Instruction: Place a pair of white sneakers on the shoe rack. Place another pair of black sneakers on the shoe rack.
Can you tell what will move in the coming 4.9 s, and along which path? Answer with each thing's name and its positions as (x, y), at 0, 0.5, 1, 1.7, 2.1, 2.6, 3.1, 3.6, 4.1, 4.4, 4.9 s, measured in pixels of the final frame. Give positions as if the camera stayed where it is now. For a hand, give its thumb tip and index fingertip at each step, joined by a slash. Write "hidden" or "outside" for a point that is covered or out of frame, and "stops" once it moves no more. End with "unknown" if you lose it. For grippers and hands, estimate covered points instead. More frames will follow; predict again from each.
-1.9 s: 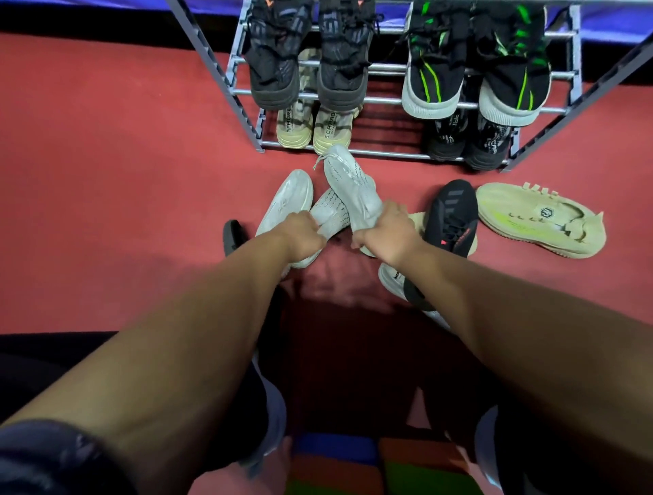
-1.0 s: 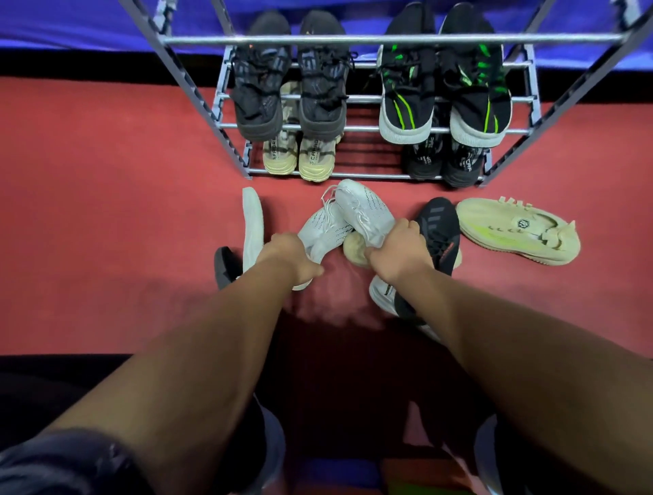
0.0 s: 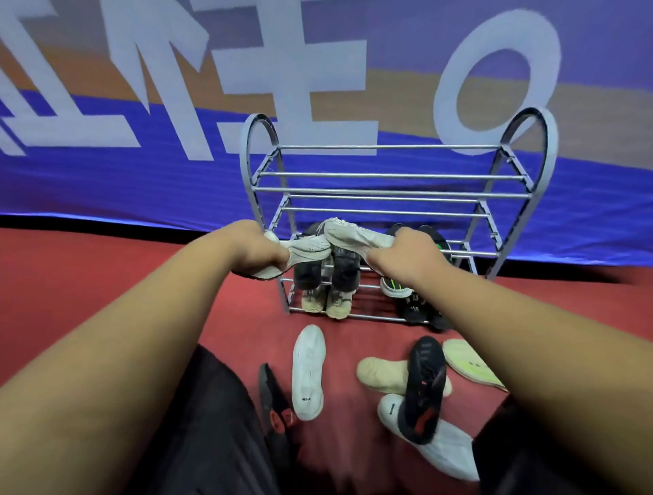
white sneaker with green heel marks: (359, 240) (357, 205) (352, 205) (337, 214) (337, 213) (339, 234) stops
white sneaker with green heel marks: (298, 252) (301, 207) (309, 204) (304, 211) (303, 210) (300, 215) stops
black sneaker with red tabs: (422, 390) (422, 390) (422, 390) (422, 390) (422, 390) (422, 390) (422, 390) (420, 368) (382, 352) stops
black sneaker with red tabs: (276, 413) (276, 413) (276, 413) (276, 413) (276, 413) (276, 413) (276, 413) (276, 413) (269, 377) (276, 406) (313, 363)
white knit sneaker: (308, 371) (308, 371) (308, 371) (308, 371) (308, 371) (308, 371) (308, 371) (312, 357) (329, 358) stops
left hand: (289, 264)/(264, 268) (303, 229)/(287, 232) (313, 225)/(287, 217) (306, 251)/(285, 230) (303, 243)/(281, 227) (325, 289)/(310, 292) (332, 381)/(324, 379) (321, 395)/(292, 384) (292, 390)/(269, 375) (254, 399)/(223, 393) (298, 352)/(288, 349)
right hand: (368, 252)/(391, 259) (360, 216)/(378, 225) (347, 220)/(368, 218) (325, 246)/(350, 213) (325, 247)/(347, 221) (372, 277)/(374, 269) (401, 373)/(421, 359) (396, 392)/(441, 377) (371, 384)/(403, 357) stops

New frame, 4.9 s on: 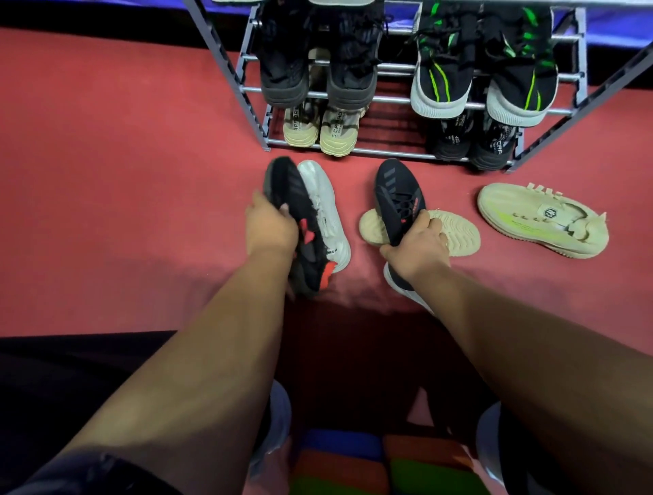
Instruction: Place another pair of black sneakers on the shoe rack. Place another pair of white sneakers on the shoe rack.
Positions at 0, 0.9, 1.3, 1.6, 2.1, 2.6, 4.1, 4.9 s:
black sneaker with red tabs: (399, 210) (406, 212) (422, 209) (490, 187) outside outside outside outside
black sneaker with red tabs: (299, 227) (329, 205) (332, 202) (378, 192) outside outside outside outside
left hand: (281, 207)/(266, 201) (365, 238)/(297, 218) (345, 233)/(298, 216) (380, 201)/(361, 202) outside outside outside (455, 105)/(439, 130)
right hand: (380, 246)/(425, 215) (385, 263)/(431, 220) (400, 243)/(440, 215) (470, 212)/(501, 213) outside outside outside (538, 117)/(549, 136)

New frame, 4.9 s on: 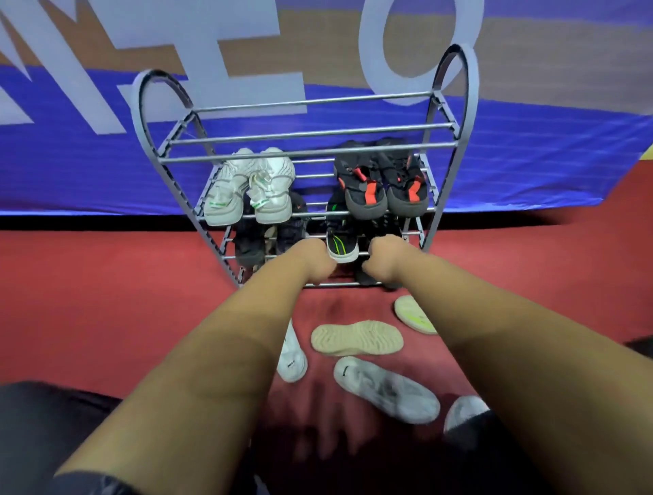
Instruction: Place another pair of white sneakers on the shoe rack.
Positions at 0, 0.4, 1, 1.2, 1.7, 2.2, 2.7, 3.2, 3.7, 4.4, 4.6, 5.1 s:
white knit sneaker: (292, 355) (292, 355) (281, 319) (280, 321) (280, 321) (272, 314) (274, 297) (144, 194) (134, 88) (205, 98) (206, 107) (192, 106)
white knit sneaker: (387, 390) (387, 390) (383, 380) (371, 324) (347, 309) (348, 303) (321, 282) (261, 195) (252, 94) (268, 104) (264, 105) (247, 109)
left hand: (326, 261)/(325, 272) (307, 326)/(304, 332) (308, 359)/(279, 345) (302, 357)/(265, 344) (310, 349)/(260, 346) (289, 334)/(256, 339) (270, 303)/(268, 303) (154, 180)/(122, 198) (149, 113)/(128, 125) (217, 127)/(171, 105) (218, 123)/(172, 108) (209, 126)/(176, 113)
right hand: (368, 262)/(378, 269) (357, 339)/(360, 340) (355, 391)/(356, 356) (348, 367)/(334, 342) (330, 343)/(341, 319) (333, 336)/(361, 311) (316, 303)/(340, 285) (265, 207)/(298, 208) (243, 122)/(268, 91) (251, 122)/(276, 121) (244, 127)/(271, 114) (224, 132)/(248, 106)

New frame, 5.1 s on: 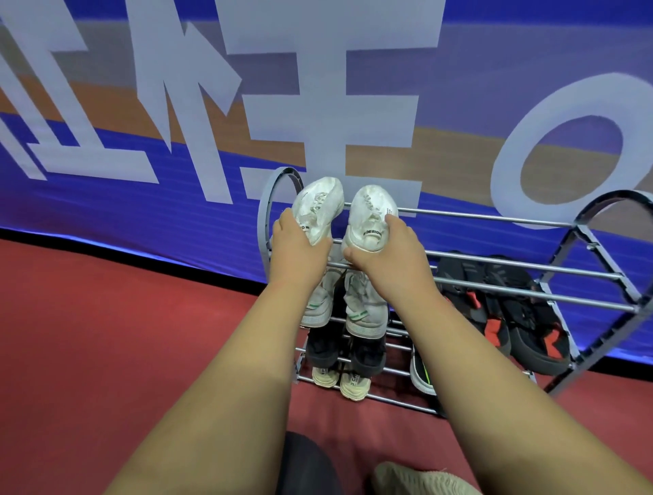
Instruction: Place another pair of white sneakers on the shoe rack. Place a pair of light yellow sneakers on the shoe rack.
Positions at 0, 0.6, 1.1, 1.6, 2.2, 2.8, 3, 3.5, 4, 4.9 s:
light yellow sneaker: (423, 482) (423, 482) (423, 482) (423, 482) outside (428, 467) (432, 479) (430, 492) (431, 469) (444, 483)
light yellow sneaker: outside outside outside outside outside (531, 488) outside (414, 474) (388, 454) outside
left hand: (330, 235)/(299, 216) (326, 241)/(291, 218) (317, 286)/(287, 275) (414, 414)/(391, 418) outside/(402, 457) (405, 475)/outside outside (358, 454)/(356, 468) outside/(342, 452) (364, 479)/(354, 465)
right hand: (348, 248)/(375, 222) (337, 255)/(370, 223) (388, 275)/(394, 250) (439, 387)/(427, 387) outside/(511, 493) outside/(530, 478) (477, 483)/(511, 486) (401, 439)/(416, 459) outside/(444, 469) (437, 485)/(467, 478)

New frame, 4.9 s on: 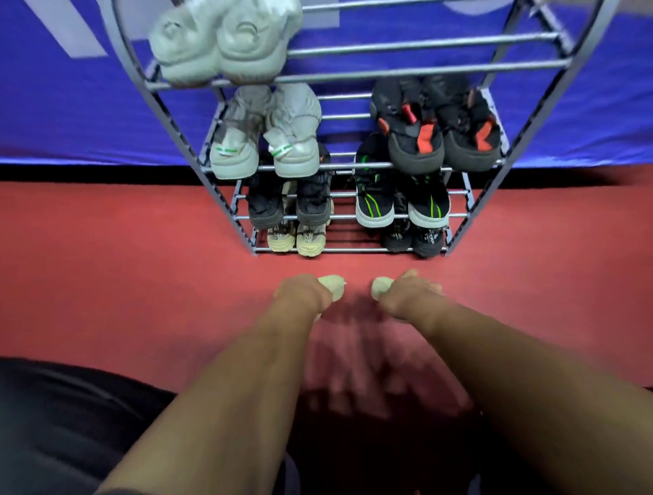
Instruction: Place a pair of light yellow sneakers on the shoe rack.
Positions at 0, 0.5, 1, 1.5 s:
light yellow sneaker: (387, 290) (399, 231) outside outside
light yellow sneaker: (329, 289) (305, 263) hidden outside
left hand: (319, 304)/(311, 298) (307, 234)/(274, 233) outside outside
right hand: (383, 294)/(410, 285) (398, 219)/(438, 231) outside outside

